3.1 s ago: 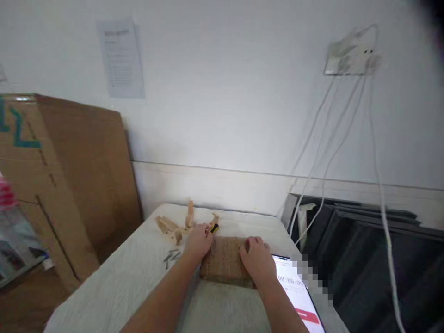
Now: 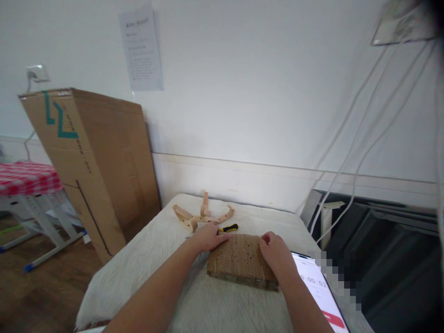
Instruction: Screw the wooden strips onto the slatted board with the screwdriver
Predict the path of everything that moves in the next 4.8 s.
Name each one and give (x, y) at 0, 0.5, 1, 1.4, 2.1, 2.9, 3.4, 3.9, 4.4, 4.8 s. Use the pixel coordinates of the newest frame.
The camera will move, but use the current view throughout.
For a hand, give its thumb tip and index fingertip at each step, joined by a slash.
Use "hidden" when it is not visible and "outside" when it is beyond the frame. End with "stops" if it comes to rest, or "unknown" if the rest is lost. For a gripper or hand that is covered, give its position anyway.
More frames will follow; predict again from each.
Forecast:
yellow and black screwdriver: (229, 228) (234, 223) (238, 213) (250, 230) (251, 231) (261, 226) (261, 227) (257, 230) stops
curved light wooden strip: (220, 218) (220, 218) (220, 218) (220, 218) (211, 221) (231, 213) (222, 227) (227, 239) (222, 239) (220, 254)
left hand: (231, 234)/(220, 240) (229, 223)/(223, 235) (224, 214)/(229, 219) (236, 228)/(237, 239) (199, 206)/(201, 205) (220, 220)/(224, 216) (218, 226)/(226, 221) (227, 251)/(236, 249) (221, 231)/(220, 223) (221, 234)/(219, 234)
right hand: (263, 239)/(263, 241) (266, 239)/(265, 240) (261, 229)/(262, 230) (249, 231)/(249, 226) (250, 231)/(252, 228) (261, 225)/(263, 224) (263, 224)/(265, 225) (257, 227)/(259, 227) stops

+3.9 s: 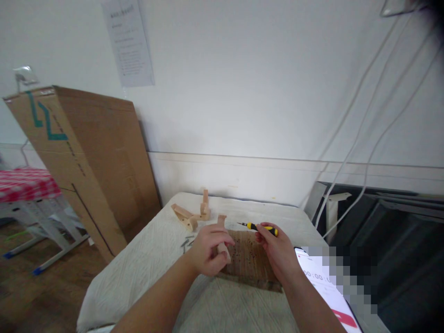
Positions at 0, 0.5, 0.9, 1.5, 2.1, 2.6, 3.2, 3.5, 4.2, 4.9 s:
curved light wooden strip: (223, 242) (223, 239) (223, 256) (223, 252) stops
left hand: (227, 253)/(236, 250) (221, 230)/(220, 221) (222, 232)/(219, 233) (223, 230)/(218, 233) (223, 230)/(218, 233) (222, 230)/(218, 232) (222, 229)/(218, 233) (222, 230)/(218, 233) (199, 214)/(201, 222) (196, 250)/(196, 247)
right hand: (258, 224)/(260, 224) (257, 224)/(260, 225) (256, 224)/(259, 225) (255, 226)/(258, 226) (254, 226)/(257, 226) (254, 227)/(258, 226) (253, 227)/(257, 226) (253, 227)/(257, 226) (254, 228)/(257, 227) (250, 228)/(253, 227)

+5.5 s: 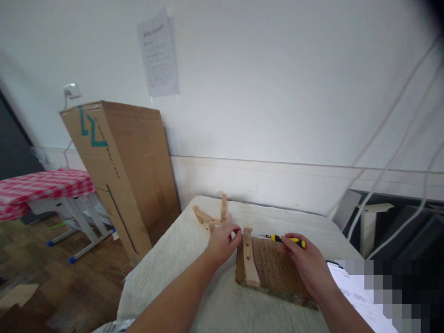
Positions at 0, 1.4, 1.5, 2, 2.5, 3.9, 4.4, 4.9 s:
yellow and black screwdriver: (284, 240) (283, 238) (284, 236) (260, 217) (264, 230) (254, 224) stops
small metal screw: (238, 231) (247, 243) (248, 242) (246, 241) (248, 240) stops
left hand: (240, 232)/(242, 233) (248, 244)/(251, 242) (248, 245)/(251, 242) (244, 244)/(248, 242) (246, 243)/(250, 241) (251, 246)/(249, 245) stops
right hand: (283, 236)/(283, 236) (282, 236)/(285, 233) (281, 235)/(287, 231) (261, 215)/(250, 203) (272, 226)/(260, 225) (259, 216)/(249, 216) (257, 215)/(249, 219) (248, 211)/(254, 215)

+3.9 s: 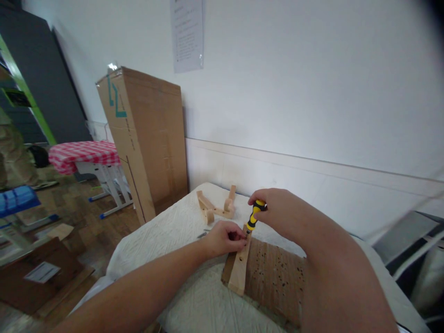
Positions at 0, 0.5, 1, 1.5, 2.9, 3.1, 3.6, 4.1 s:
left hand: (246, 245)/(245, 243) (246, 244)/(243, 244) (246, 246)/(245, 245) (246, 248)/(247, 244) (246, 245)/(243, 245) (246, 245)/(243, 247) (245, 247)/(234, 249) (244, 248)/(235, 251)
right hand: (261, 212)/(249, 209) (258, 209)/(248, 212) (248, 202)/(256, 210) (253, 204)/(256, 211) (254, 201)/(246, 204) (255, 199)/(247, 199) (251, 202)/(249, 207) (249, 202)/(248, 206)

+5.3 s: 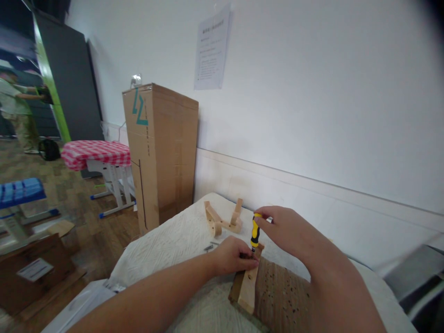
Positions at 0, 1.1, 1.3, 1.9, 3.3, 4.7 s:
yellow and black screwdriver: (256, 233) (266, 242) stops
left hand: (258, 266)/(244, 269) (256, 266)/(249, 272) (257, 267)/(250, 272) (255, 267)/(249, 272) (253, 266)/(257, 270) (253, 265)/(255, 270)
right hand: (259, 216)/(254, 223) (274, 225)/(269, 231) (273, 230)/(266, 228) (267, 224)/(266, 229) (271, 230)/(260, 230) (276, 231)/(270, 234)

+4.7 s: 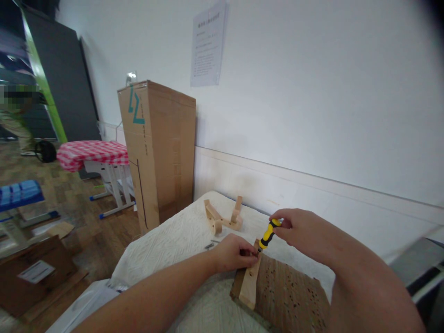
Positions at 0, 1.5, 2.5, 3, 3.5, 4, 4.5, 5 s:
right hand: (277, 228)/(270, 231) (269, 220)/(262, 217) (274, 223)/(270, 220) (265, 219)/(281, 243) (275, 222)/(271, 220) (265, 218)/(280, 238) (270, 219)/(282, 235) (274, 226)/(273, 228)

